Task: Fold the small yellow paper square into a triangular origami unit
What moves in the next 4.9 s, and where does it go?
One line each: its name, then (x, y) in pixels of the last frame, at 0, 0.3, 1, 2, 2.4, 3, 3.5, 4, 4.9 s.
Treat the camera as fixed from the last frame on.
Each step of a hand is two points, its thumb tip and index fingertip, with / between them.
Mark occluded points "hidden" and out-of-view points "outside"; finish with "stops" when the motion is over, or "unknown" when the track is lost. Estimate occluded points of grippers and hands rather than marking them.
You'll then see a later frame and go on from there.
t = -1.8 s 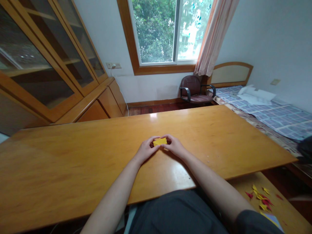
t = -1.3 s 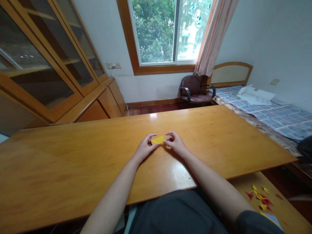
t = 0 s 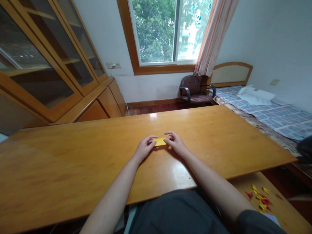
left hand: (156, 141)/(157, 138) (159, 146)/(160, 142) (157, 143)/(157, 144) (154, 142)/(153, 145) (158, 144)/(157, 139) (156, 142)/(156, 138) (156, 142)/(157, 139) (157, 142)/(157, 138) (160, 145)/(160, 147)
right hand: (165, 140)/(165, 135) (166, 139)/(165, 135) (163, 142)/(163, 143) (165, 142)/(167, 144) (164, 141)/(166, 143) (163, 142)/(163, 137) (163, 144)/(161, 138) (162, 145)/(160, 139) (161, 145)/(161, 146)

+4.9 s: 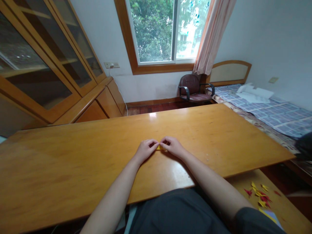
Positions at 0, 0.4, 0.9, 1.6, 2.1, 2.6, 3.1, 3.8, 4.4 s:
small yellow origami paper: (159, 147) (159, 146) (158, 143) (161, 140) (159, 143) (159, 143) (158, 139) (159, 142) (157, 146)
left hand: (159, 144)/(159, 147) (157, 143)/(157, 145) (154, 141)/(154, 143) (151, 138)/(151, 140) (160, 148)/(161, 140) (160, 147)/(161, 140) (158, 144)/(158, 138) (156, 142)/(158, 142) (156, 143)/(155, 144)
right hand: (161, 144)/(161, 146) (163, 143)/(163, 145) (164, 139)/(163, 139) (167, 138)/(167, 141) (164, 140)/(165, 142) (164, 139)/(165, 142) (162, 143)/(162, 142) (163, 142)/(163, 143) (163, 143)/(164, 145)

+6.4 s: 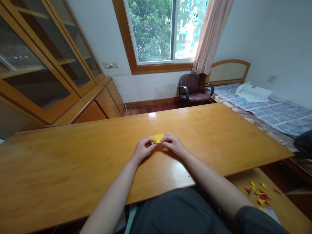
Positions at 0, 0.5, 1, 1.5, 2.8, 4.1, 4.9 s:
right hand: (162, 143)/(160, 143) (161, 141)/(162, 144) (162, 141)/(163, 140) (162, 141)/(163, 137) stops

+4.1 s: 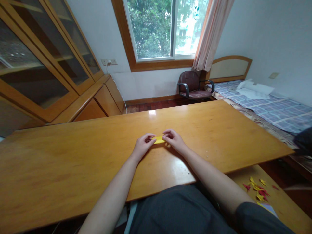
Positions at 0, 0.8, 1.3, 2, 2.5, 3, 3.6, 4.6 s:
right hand: (163, 138)/(164, 135) (163, 138)/(163, 135) (163, 138)/(163, 134) (163, 138)/(164, 133) (164, 138)/(164, 134) (163, 139)/(163, 136) (162, 140)/(162, 137) (160, 146)/(159, 135)

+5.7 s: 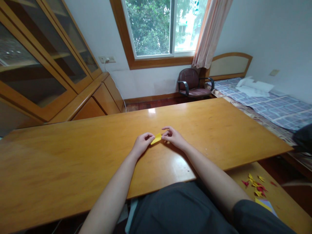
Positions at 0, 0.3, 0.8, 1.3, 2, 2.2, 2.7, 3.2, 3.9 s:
left hand: (155, 138)/(154, 139) (157, 140)/(156, 142) (157, 140)/(156, 142) (158, 141)/(157, 142) (159, 143)/(158, 140) (159, 142)/(157, 139) (157, 141)/(156, 137) stops

